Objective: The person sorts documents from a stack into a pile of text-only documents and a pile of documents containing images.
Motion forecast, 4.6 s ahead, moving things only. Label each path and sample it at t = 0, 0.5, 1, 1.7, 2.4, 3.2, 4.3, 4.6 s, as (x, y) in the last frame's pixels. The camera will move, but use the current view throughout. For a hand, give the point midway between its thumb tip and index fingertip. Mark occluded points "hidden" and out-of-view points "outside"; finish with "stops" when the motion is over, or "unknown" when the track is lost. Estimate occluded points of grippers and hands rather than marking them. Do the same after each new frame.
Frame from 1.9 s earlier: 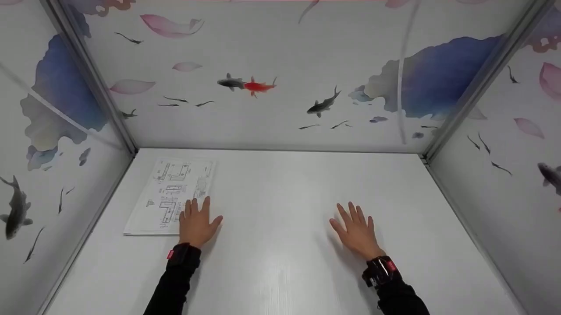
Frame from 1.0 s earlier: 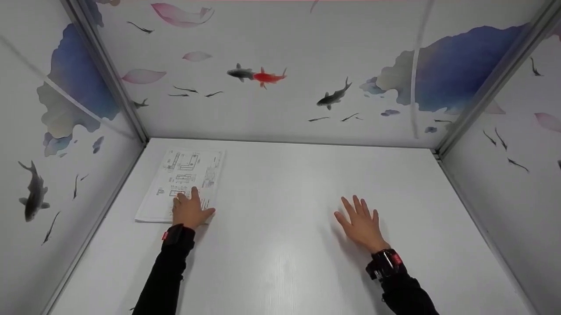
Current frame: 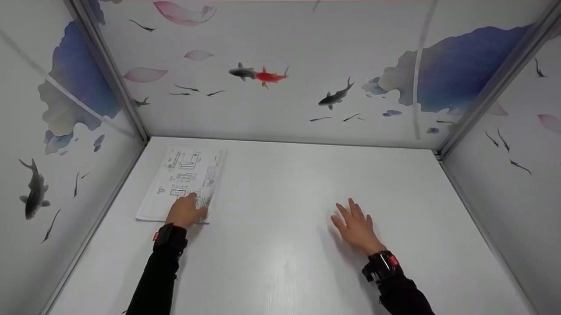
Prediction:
white technical drawing sheet: (183, 184) (184, 180) (188, 186) (188, 186) (212, 182) (245, 186) (275, 192) (277, 185)
left hand: (207, 204) (198, 187) (215, 204) (209, 210) (226, 194) (255, 205) (248, 207) (253, 203)

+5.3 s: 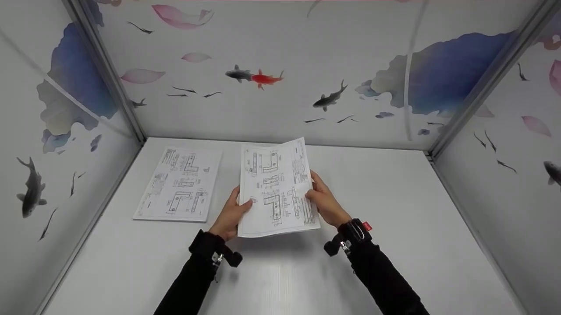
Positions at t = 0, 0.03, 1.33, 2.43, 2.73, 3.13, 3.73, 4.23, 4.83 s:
white technical drawing sheet: (276, 189) (277, 190) (284, 185) (303, 175) (318, 175) (338, 183) (356, 188) (362, 189) (366, 191)
left hand: (254, 192) (255, 192) (269, 195) (278, 208) (274, 205) (271, 205) stops
right hand: (308, 183) (309, 184) (312, 193) (333, 198) (349, 197) (368, 202) (385, 207) (393, 209) (401, 212)

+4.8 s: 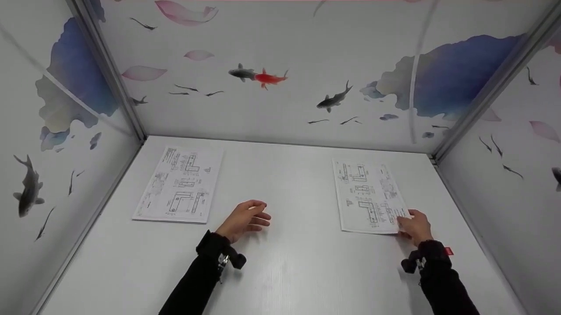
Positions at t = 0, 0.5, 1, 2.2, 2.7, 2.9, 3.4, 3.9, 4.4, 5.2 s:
left hand: (269, 206) (265, 205) (236, 192) (208, 208) (206, 212) (201, 203) (202, 190) (209, 197) (193, 191) (201, 213)
right hand: (405, 216) (408, 214) (386, 202) (311, 208) (307, 211) (301, 212) (273, 220) (258, 227) stops

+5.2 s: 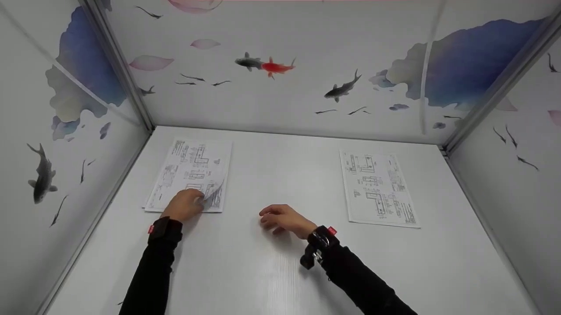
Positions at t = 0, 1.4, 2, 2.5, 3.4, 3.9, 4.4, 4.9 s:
white technical drawing sheet: (190, 175) (197, 162) (206, 160) (213, 175) (217, 178) (226, 152) (248, 151) (266, 165)
left hand: (209, 203) (212, 183) (225, 190) (195, 192) (195, 190) (205, 170) (227, 169) (245, 177)
right hand: (266, 218) (243, 200) (236, 187) (241, 194) (249, 204) (261, 196) (279, 186) (298, 190)

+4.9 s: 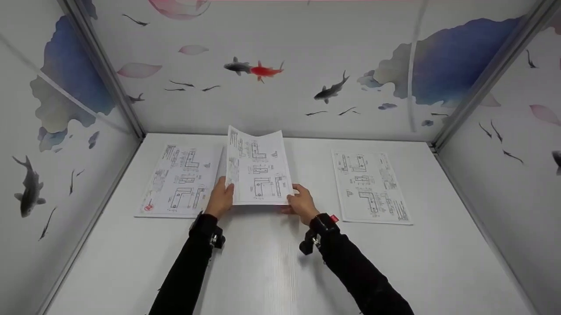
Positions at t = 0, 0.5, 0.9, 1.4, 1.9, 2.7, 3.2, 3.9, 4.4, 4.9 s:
white technical drawing sheet: (259, 169) (270, 176) (271, 179) (274, 180) stops
technical drawing sheet with red stamp: (181, 180) (181, 180) (181, 180) (181, 180) (181, 180) (181, 180) (181, 180) (166, 184) (168, 187) (183, 184)
left hand: (237, 182) (249, 190) (247, 194) (252, 197) (248, 196) (209, 191) (209, 205) (198, 202) (213, 201) (183, 207)
right hand: (292, 192) (301, 201) (303, 205) (310, 212) (312, 212) (298, 205) (270, 212) (245, 224) (223, 217) (223, 219)

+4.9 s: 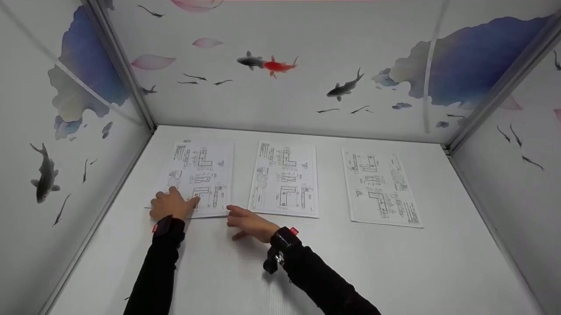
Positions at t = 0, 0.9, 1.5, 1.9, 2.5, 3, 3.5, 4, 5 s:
technical drawing sheet with red stamp: (199, 178) (198, 178) (203, 176) (207, 154) (236, 149) (252, 151) (258, 152) (265, 156) (293, 147)
left hand: (192, 199) (187, 196) (187, 188) (196, 175) (221, 170) (236, 181) (237, 173) (240, 167) (249, 174)
right hand: (232, 214) (230, 214) (231, 211) (243, 200) (264, 186) (287, 184) (294, 188) (294, 187) (329, 181)

